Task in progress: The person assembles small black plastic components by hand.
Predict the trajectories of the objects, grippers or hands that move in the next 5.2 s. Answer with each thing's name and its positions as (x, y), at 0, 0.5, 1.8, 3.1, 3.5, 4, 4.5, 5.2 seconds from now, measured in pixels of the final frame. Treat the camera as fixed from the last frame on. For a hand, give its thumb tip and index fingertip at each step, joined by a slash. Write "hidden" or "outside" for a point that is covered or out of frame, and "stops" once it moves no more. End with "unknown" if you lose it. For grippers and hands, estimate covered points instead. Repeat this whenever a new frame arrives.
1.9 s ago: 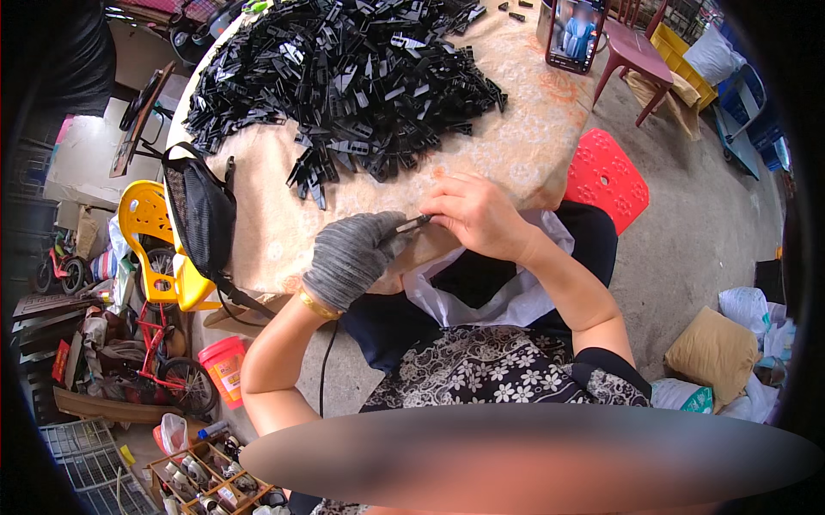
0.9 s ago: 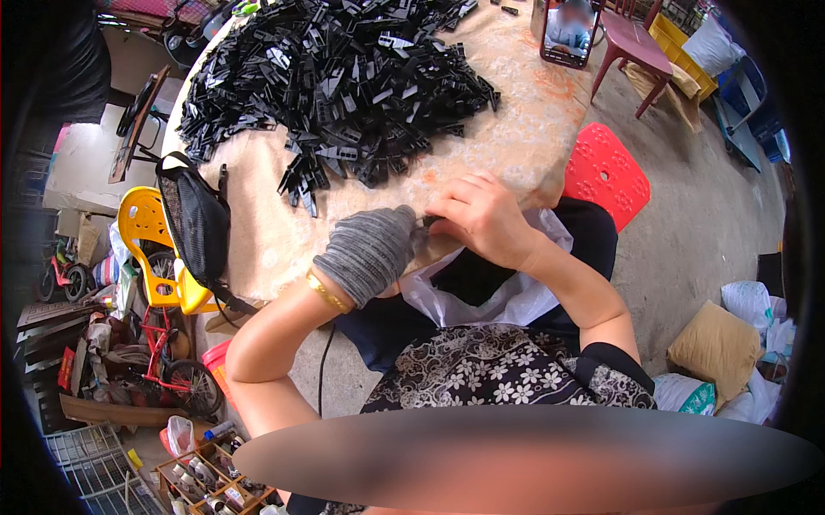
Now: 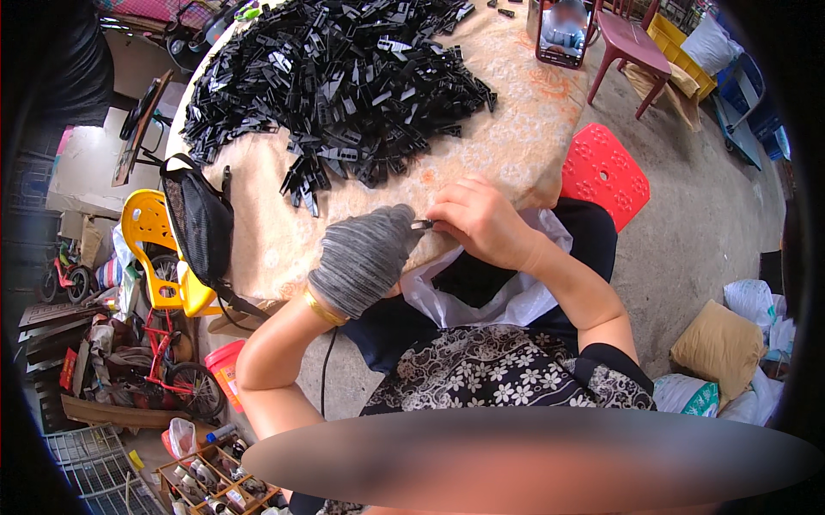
black plastic clip with wire loop: (415, 227) (422, 226) (463, 240) hidden hidden hidden hidden hidden
black plastic clip with wire loop: hidden hidden hidden (375, 210) (396, 222) (400, 221) (406, 222) (414, 224)
left hand: (417, 238)/(409, 224) (423, 237)/(408, 226) (437, 286)/(457, 236) (386, 226)/(377, 194) (389, 238)/(391, 214) (399, 234)/(393, 218) (415, 226)/(402, 209) (434, 249)/(419, 181)
right hand: (442, 228)/(438, 218) (445, 226)/(447, 214) (448, 264)/(446, 248) (435, 204)/(428, 198) (436, 212)/(430, 204) (432, 217)/(426, 205) (420, 223)/(424, 213) (426, 232)/(424, 218)

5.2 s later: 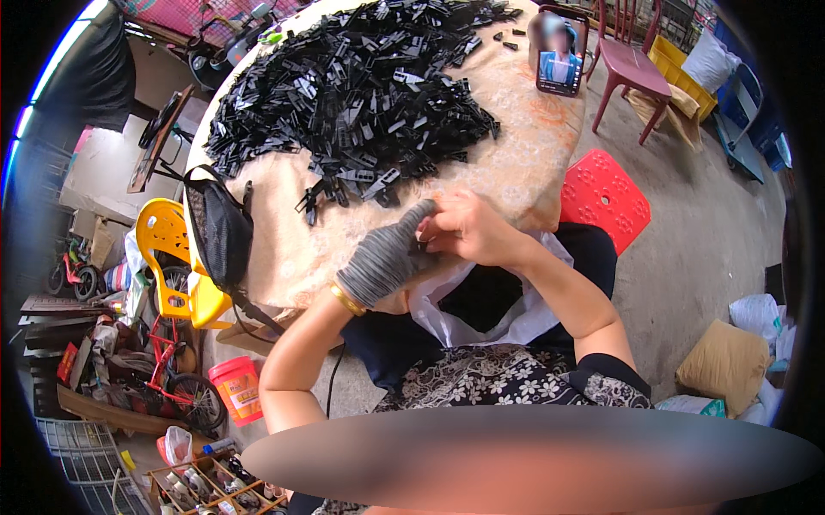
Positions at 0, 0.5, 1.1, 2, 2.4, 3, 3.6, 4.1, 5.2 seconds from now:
black plastic clip with wire loop: hidden hidden (359, 211) (399, 236) (408, 240) (411, 243) (433, 236) (435, 239) (460, 248)
small black plastic cap: hidden hidden hidden (410, 227) (426, 232) (428, 236) (439, 233) hidden hidden
black plastic clip with wire loop: hidden hidden hidden (342, 220) (342, 220) (342, 220) (342, 220) (342, 220) (366, 231)
left hand: (440, 266)/(427, 203) (328, 190)/(317, 182) (358, 225)/(346, 189) (392, 253)/(406, 233) (395, 256)/(398, 237) (408, 256)/(403, 239) (429, 247)/(414, 236) (443, 257)/(438, 222) (371, 239)/(364, 217)
right hand: (433, 250)/(431, 237) (453, 253)/(450, 245) (443, 173)/(438, 158) (421, 225)/(412, 220) (434, 238)/(423, 228) (439, 240)/(423, 223) (451, 239)/(447, 229) (451, 247)/(446, 235) (458, 196)/(456, 187)

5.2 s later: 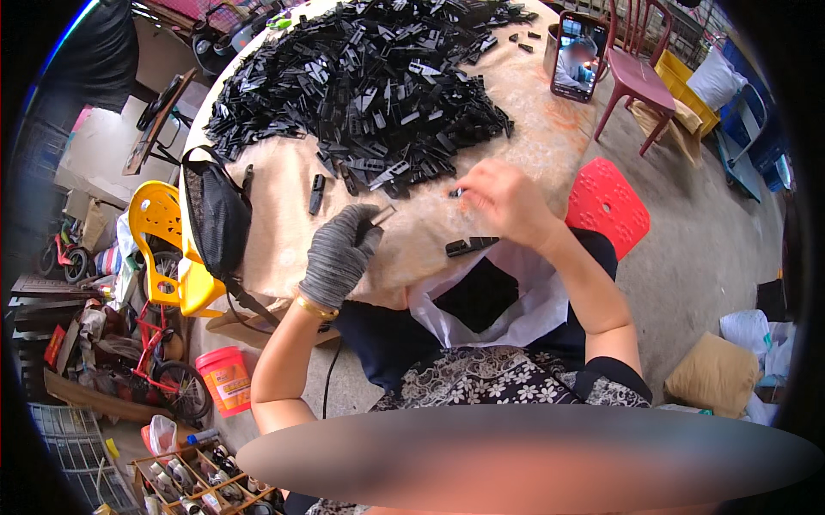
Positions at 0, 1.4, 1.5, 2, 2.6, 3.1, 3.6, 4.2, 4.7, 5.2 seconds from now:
black plastic clip with wire loop: (374, 221) (442, 224) (447, 224) hidden hidden hidden hidden hidden hidden hidden
black plastic clip with wire loop: (317, 193) (317, 193) (317, 193) (317, 193) (314, 191) (359, 215) (423, 220) (460, 236) stops
small black plastic cap: hidden hidden hidden hidden hidden (451, 139) (470, 210) (476, 225) stops
left hand: (378, 230)/(372, 206) (442, 238)/(431, 219) (441, 239)/(429, 219) (460, 276)/(458, 220) (300, 198)/(322, 184) (362, 206)/(373, 199) (424, 226)/(425, 207) (446, 258)/(449, 231) (441, 255)/(446, 230) (448, 253)/(448, 233)
right hand: (470, 192)/(468, 182) (452, 235)/(451, 226) (457, 233)/(456, 225) (458, 264)/(458, 244) (455, 161)/(451, 148) (460, 152)/(459, 144) (483, 214)/(477, 206) (487, 229)/(480, 217) stops

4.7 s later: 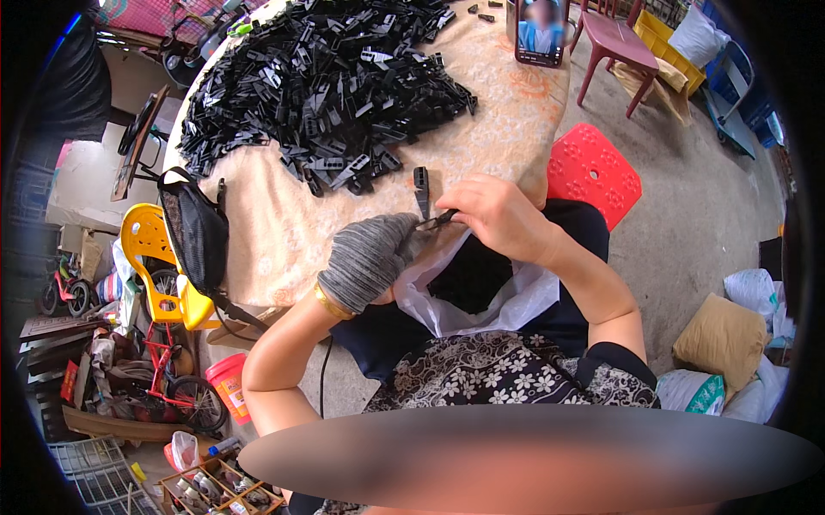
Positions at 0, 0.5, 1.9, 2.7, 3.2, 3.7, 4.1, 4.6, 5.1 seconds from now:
left hand: (414, 247)/(417, 221) (420, 245)/(419, 223) (420, 238)/(416, 217) (434, 238)/(420, 223) (433, 243)/(431, 218) (447, 266)/(462, 210) (422, 180)/(427, 161) (409, 169)/(425, 157) (415, 207)/(431, 187)
right hand: (459, 220)/(446, 204) (459, 220)/(447, 207) (454, 228)/(454, 218) (449, 231)/(451, 221) (461, 233)/(452, 220) (476, 273)/(478, 251) (456, 117)/(459, 104) (455, 167)/(440, 152) (455, 192)/(444, 182)

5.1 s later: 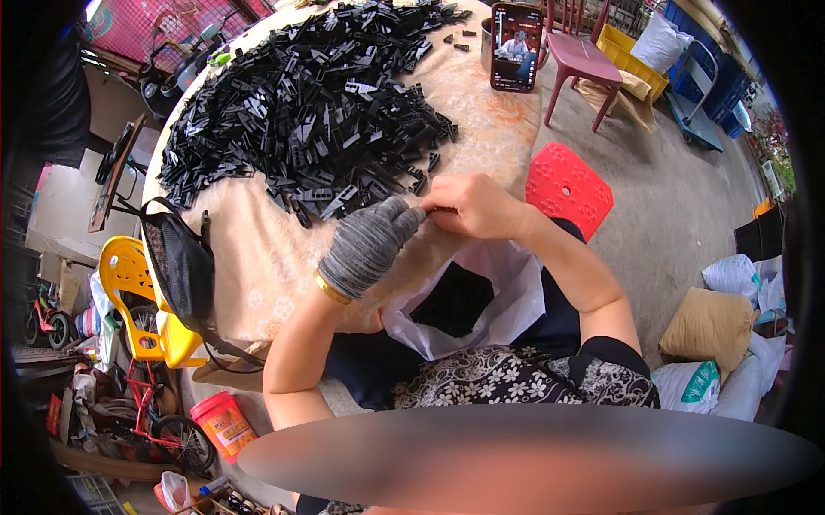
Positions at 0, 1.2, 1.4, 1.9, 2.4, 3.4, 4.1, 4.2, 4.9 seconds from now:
black plastic clip with wire loop: hidden hidden hidden hidden hidden (356, 220) (392, 247) (392, 250) (399, 250)
small black plastic cap: hidden hidden hidden hidden hidden (419, 206) (411, 240) stops
left hand: (399, 235)/(414, 214) (426, 228)/(412, 215) (424, 220)/(413, 218) (425, 219)/(413, 210) (439, 291)/(445, 235) (361, 237)/(345, 196) (387, 261)/(388, 243) (389, 261)/(389, 244) (400, 258)/(387, 249)
right hand: (438, 218)/(427, 209) (450, 216)/(448, 203) (440, 221)/(440, 210) (441, 217)/(437, 205) (456, 269)/(446, 253) (424, 219)/(425, 204) (420, 243)/(420, 233) stops

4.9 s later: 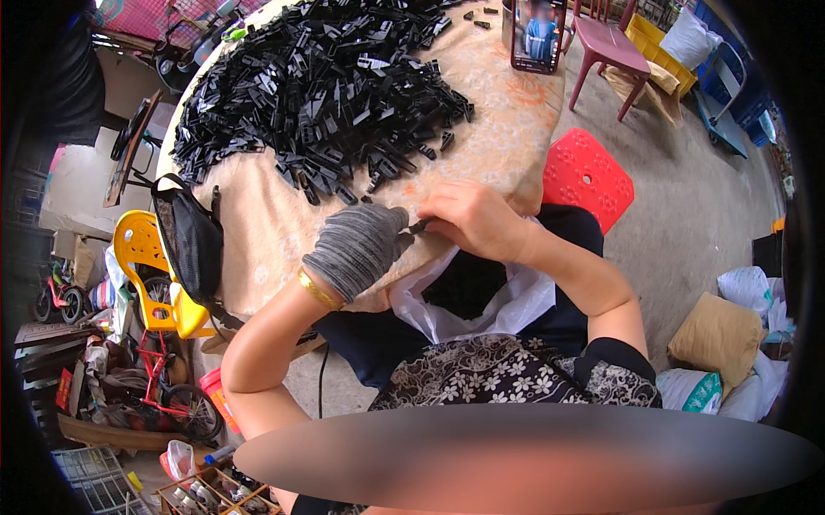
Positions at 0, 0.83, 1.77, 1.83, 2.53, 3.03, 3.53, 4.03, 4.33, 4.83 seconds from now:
black plastic clip with wire loop: hidden hidden hidden hidden (371, 176) (402, 209) (404, 215) (406, 216) (409, 216) hidden
small black plastic cap: hidden hidden hidden hidden (438, 179) (425, 200) (424, 207) (423, 210) (423, 209) hidden
left hand: (409, 239)/(397, 229) (413, 235)/(403, 215) (388, 166)/(400, 148) (387, 167)/(401, 149) (378, 169)/(372, 151) (397, 225)/(395, 206) (405, 225)/(402, 208) (412, 226)/(406, 210) (415, 218)/(403, 207) (422, 215)/(408, 200)
right hand: (434, 229)/(430, 216) (426, 232)/(424, 224) (436, 152)/(426, 151) (435, 158)/(430, 156) (435, 187)/(427, 174) (436, 202)/(428, 194) (436, 208)/(427, 202) (435, 213)/(427, 203) (432, 213)/(431, 201) (428, 213)/(434, 207)

